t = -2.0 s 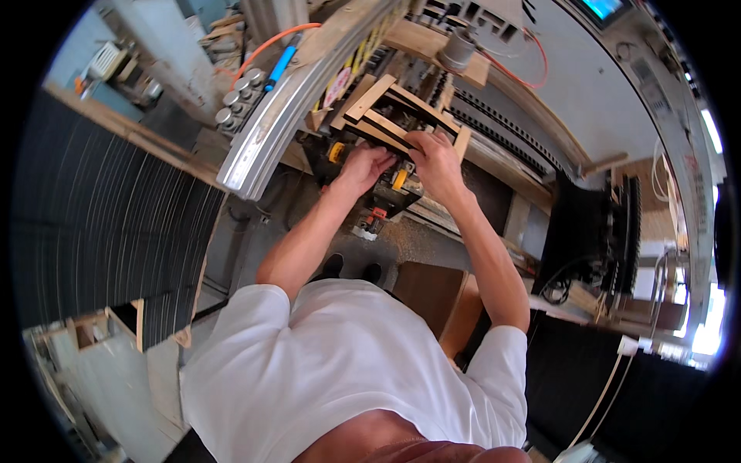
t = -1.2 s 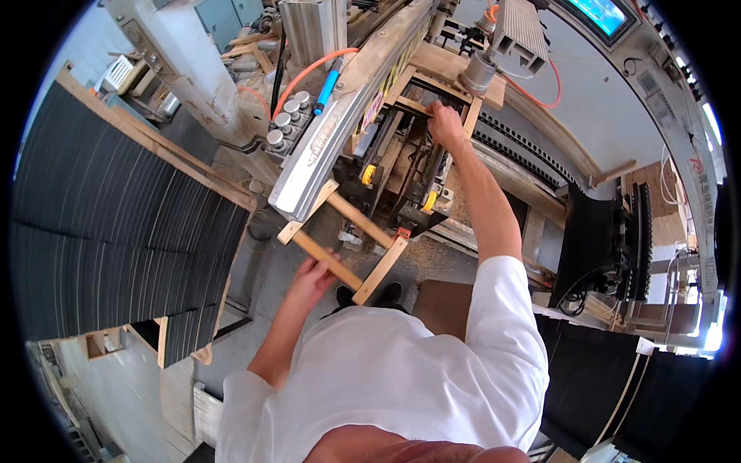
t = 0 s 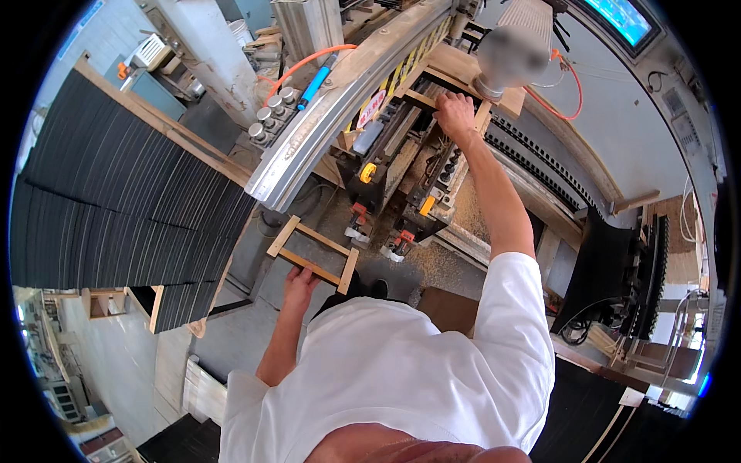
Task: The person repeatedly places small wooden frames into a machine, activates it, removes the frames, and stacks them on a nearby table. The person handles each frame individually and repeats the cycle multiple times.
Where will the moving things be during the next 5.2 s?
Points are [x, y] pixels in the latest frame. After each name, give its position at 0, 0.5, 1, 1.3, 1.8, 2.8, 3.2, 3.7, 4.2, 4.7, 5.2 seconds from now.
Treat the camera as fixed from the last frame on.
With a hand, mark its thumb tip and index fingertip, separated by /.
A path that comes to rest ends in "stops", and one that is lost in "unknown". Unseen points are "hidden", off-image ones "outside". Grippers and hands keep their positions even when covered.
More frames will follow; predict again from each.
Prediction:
small wooden frame: [314, 253] [313, 254] [267, 271] [186, 334] [147, 291] [142, 304] stops
small wooden frame: [446, 98] [444, 97] [451, 98] [438, 94] [444, 105] [444, 105] [444, 105] [444, 105] [443, 103] [413, 143] [397, 193]
small wooden frame: hidden hidden hidden hidden hidden [594, 456] [595, 445] [589, 401] [496, 203] [420, 129] [439, 113]
left hand: [309, 267]/[310, 261] [312, 265]/[314, 261] [273, 298]/[269, 285] [193, 356]/[188, 344] [139, 309]/[142, 306] [341, 300]/[346, 292] [384, 211]/[389, 209] [433, 108]/[435, 119] [431, 102]/[434, 107] [417, 166]/[422, 154] [375, 206]/[381, 195]
right hand: [437, 115]/[442, 106] [437, 115]/[441, 106] [443, 111]/[451, 104] [440, 97]/[449, 92] [320, 224]/[321, 219] [606, 437]/[615, 434] [613, 428]/[621, 423] [544, 442]/[562, 431] [498, 260]/[501, 237] [425, 159]/[424, 145] [433, 134]/[431, 122]

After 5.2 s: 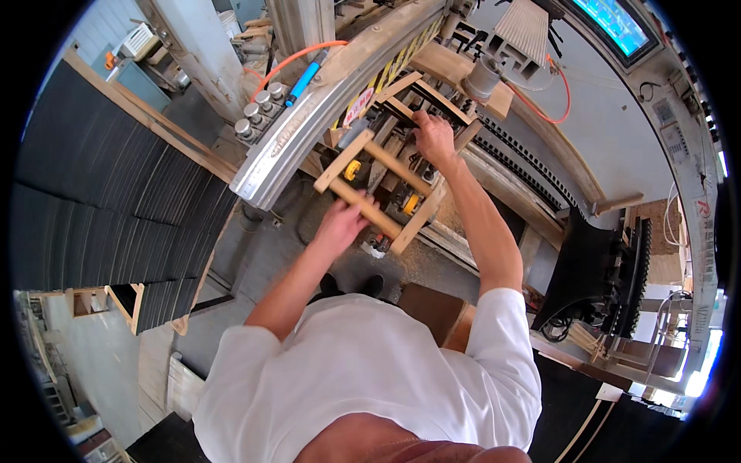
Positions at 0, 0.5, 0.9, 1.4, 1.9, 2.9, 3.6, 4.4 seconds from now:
small wooden frame: [382, 191] [300, 247] [302, 242] [298, 248] [289, 252] [130, 286] [120, 291] [122, 304]
small wooden frame: [426, 112] [433, 97] [434, 99] [429, 95] [431, 96] [428, 111] stops
left hand: [359, 204]/[364, 192] [285, 257]/[291, 248] [287, 249]/[294, 242] [291, 259]/[292, 253] [284, 267]/[287, 260] [119, 305]/[124, 302] [149, 298]/[137, 287] [330, 296]/[332, 280]
right hand: [418, 132]/[417, 120] [430, 114]/[428, 105] [427, 116]/[429, 105] [426, 114]/[425, 103] [427, 112]/[427, 99] [295, 245]/[297, 239] [364, 296]/[363, 291] [571, 435]/[581, 433]

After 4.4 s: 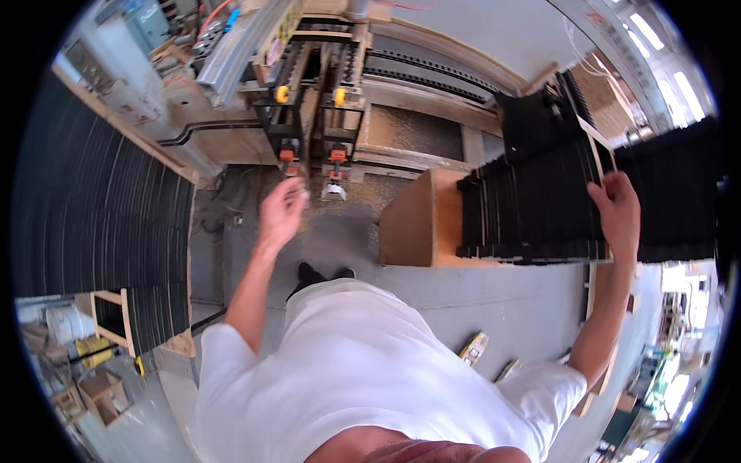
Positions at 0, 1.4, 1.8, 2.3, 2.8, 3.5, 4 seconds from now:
small wooden frame: [324, 28] [315, 53] [312, 64] [272, 139] [246, 183] [266, 188] [253, 190]
small wooden frame: [604, 185] [325, 47] [321, 44] [323, 30] stops
left hand: [302, 195]/[298, 181] [319, 78]/[322, 70] [308, 81]/[312, 78] [264, 177]/[265, 168] [241, 207]/[244, 200] [263, 206]/[262, 204] [255, 210]/[251, 206]
right hand: [595, 186]/[603, 183] [329, 63]/[323, 53] [326, 63]/[318, 53] [325, 45]/[317, 36] [330, 44]/[325, 34] stops

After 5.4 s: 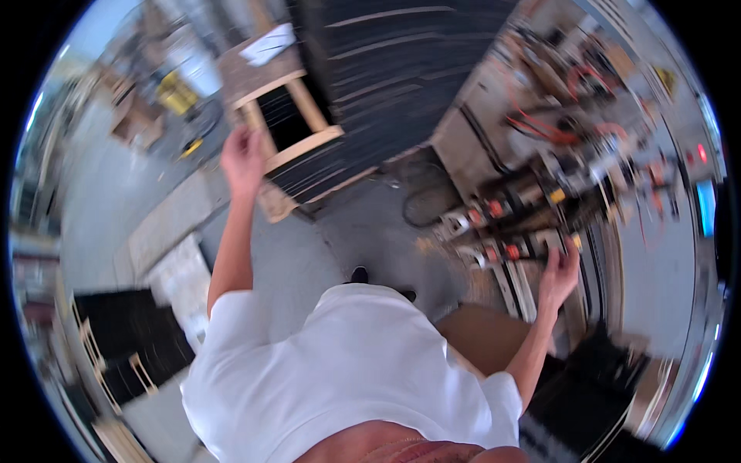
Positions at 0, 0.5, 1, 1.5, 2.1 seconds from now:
small wooden frame: hidden [615, 427] [629, 430] [629, 343] [620, 250]
left hand: [259, 134]/[250, 128] [464, 251]/[466, 246] [527, 259]/[528, 257] [582, 181]/[573, 184] [584, 185]/[582, 189]
right hand: [555, 249]/[566, 237] [630, 408]/[636, 411] [614, 439]/[621, 435] [602, 375]/[614, 369] [608, 269]/[613, 262]

